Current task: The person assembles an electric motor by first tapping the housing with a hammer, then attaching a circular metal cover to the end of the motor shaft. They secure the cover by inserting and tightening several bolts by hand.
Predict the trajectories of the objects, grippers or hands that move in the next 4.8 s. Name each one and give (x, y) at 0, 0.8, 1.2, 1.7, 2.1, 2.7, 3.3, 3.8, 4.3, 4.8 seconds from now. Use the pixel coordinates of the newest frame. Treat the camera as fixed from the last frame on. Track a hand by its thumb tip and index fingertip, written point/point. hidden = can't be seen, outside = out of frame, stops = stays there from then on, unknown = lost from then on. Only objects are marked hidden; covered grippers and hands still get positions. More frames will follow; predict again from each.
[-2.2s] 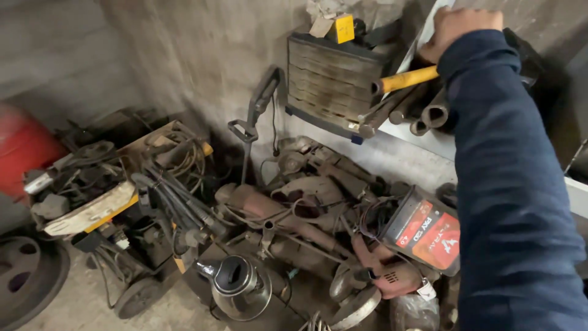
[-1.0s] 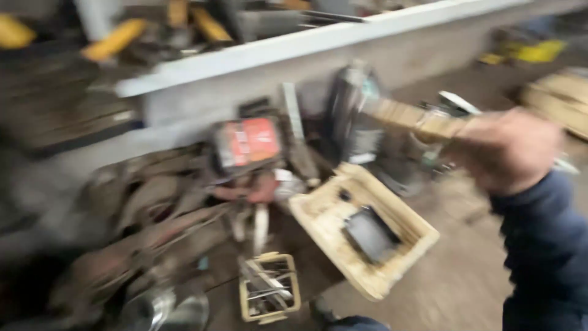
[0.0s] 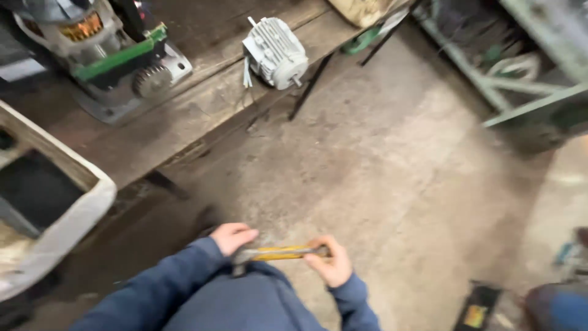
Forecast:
ball-peen hammer with worn yellow handle: (274, 253) (437, 162) (437, 132) (428, 120) (427, 121) (419, 119) (428, 120) (422, 113) (412, 125) (412, 124)
light gray finned electric motor: (275, 53) (275, 53) (275, 53) (345, 112) (356, 110) (359, 106) (357, 105) stops
left hand: (254, 232)/(253, 237) (438, 147)/(434, 132) (362, 136)/(340, 103) (366, 143)/(336, 117) (371, 142)/(346, 113) stops
right hand: (307, 255)/(313, 245) (425, 172)/(430, 161) (432, 144)/(429, 133) (432, 135)/(419, 123) (431, 135)/(419, 123) (423, 135)/(416, 123) (430, 131)/(424, 121) (423, 126)/(418, 114) (411, 136)/(410, 123) (414, 137)/(411, 125)

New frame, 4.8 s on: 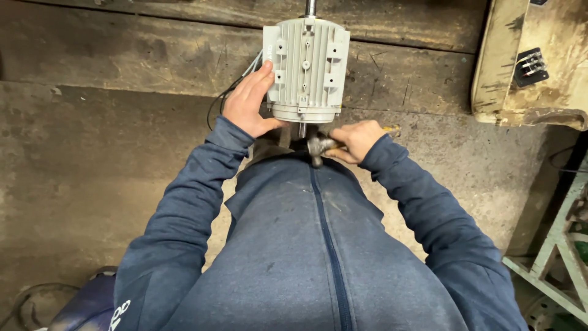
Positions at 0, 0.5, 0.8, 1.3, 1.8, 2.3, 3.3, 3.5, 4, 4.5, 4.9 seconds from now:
ball-peen hammer with worn yellow handle: (338, 142) (356, 136) (353, 139) (401, 84) (402, 70) stops
left hand: (283, 122)/(270, 74) (283, 124)/(271, 75) (283, 123)/(271, 75) (285, 121)/(268, 70) (253, 118)/(260, 114) (253, 118)/(265, 112) (261, 124)/(266, 121) (262, 123)/(264, 115) (265, 108)/(260, 94) stops
right hand: (329, 155)/(339, 141) (347, 153)/(350, 135) (342, 155)/(346, 136) (387, 92)/(400, 79) (346, 109)/(346, 108) (338, 111)/(333, 110) stops

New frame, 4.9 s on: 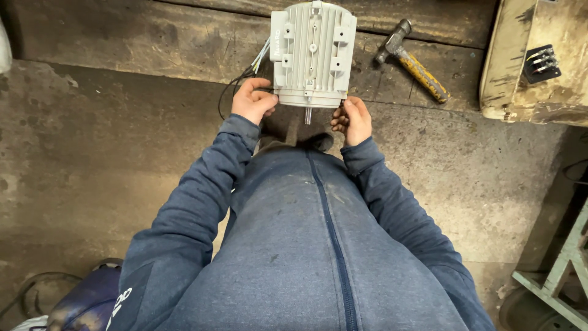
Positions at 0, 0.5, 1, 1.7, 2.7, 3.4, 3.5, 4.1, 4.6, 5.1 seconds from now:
right hand: (348, 102)/(343, 102) (348, 102)/(342, 102) (347, 102)/(342, 102) (345, 102)/(342, 102) (345, 101)/(342, 103) (345, 100)/(342, 99) (345, 100)/(342, 99) (345, 101)/(342, 99) (343, 102)/(341, 101) (314, 111)/(332, 85)

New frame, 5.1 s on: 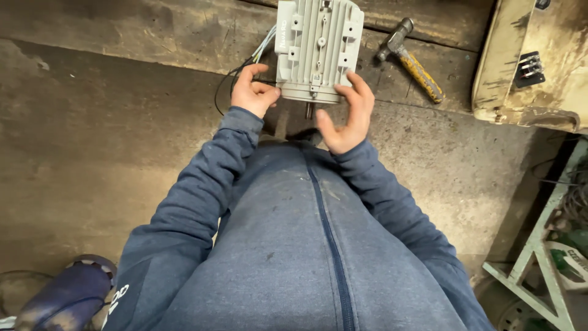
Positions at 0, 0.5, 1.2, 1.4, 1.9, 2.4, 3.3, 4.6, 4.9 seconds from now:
light gray finned electric motor: (319, 49) (312, 49) (309, 49) (305, 48) (319, 42) (314, 50) (328, 63) (342, 61) (342, 61)
left hand: (277, 89)/(266, 68) (274, 91)/(269, 69) (276, 96)/(271, 76) (276, 98)/(275, 86) (275, 57)/(276, 37) (286, 63)/(288, 37) (307, 104)/(302, 53) (290, 95)/(290, 96) (289, 94)/(288, 95)
right hand: (323, 110)/(343, 84) (279, 95)/(300, 41) (304, 95)/(336, 40) (304, 95)/(334, 40) (313, 89)/(362, 39) (314, 95)/(356, 54) (348, 107)/(360, 73) (359, 112)/(354, 112) (357, 113)/(351, 114)

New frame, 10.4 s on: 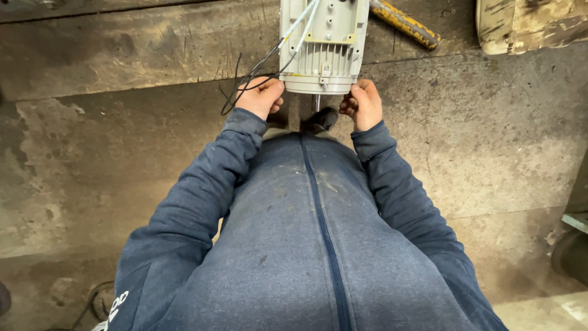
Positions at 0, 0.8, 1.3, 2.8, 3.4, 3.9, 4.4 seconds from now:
left hand: (280, 84)/(281, 87) (279, 86)/(279, 88) (281, 97)/(279, 88) (283, 97)/(282, 94) (284, 96)/(282, 94) (285, 96)/(283, 96) (280, 87)/(280, 86)

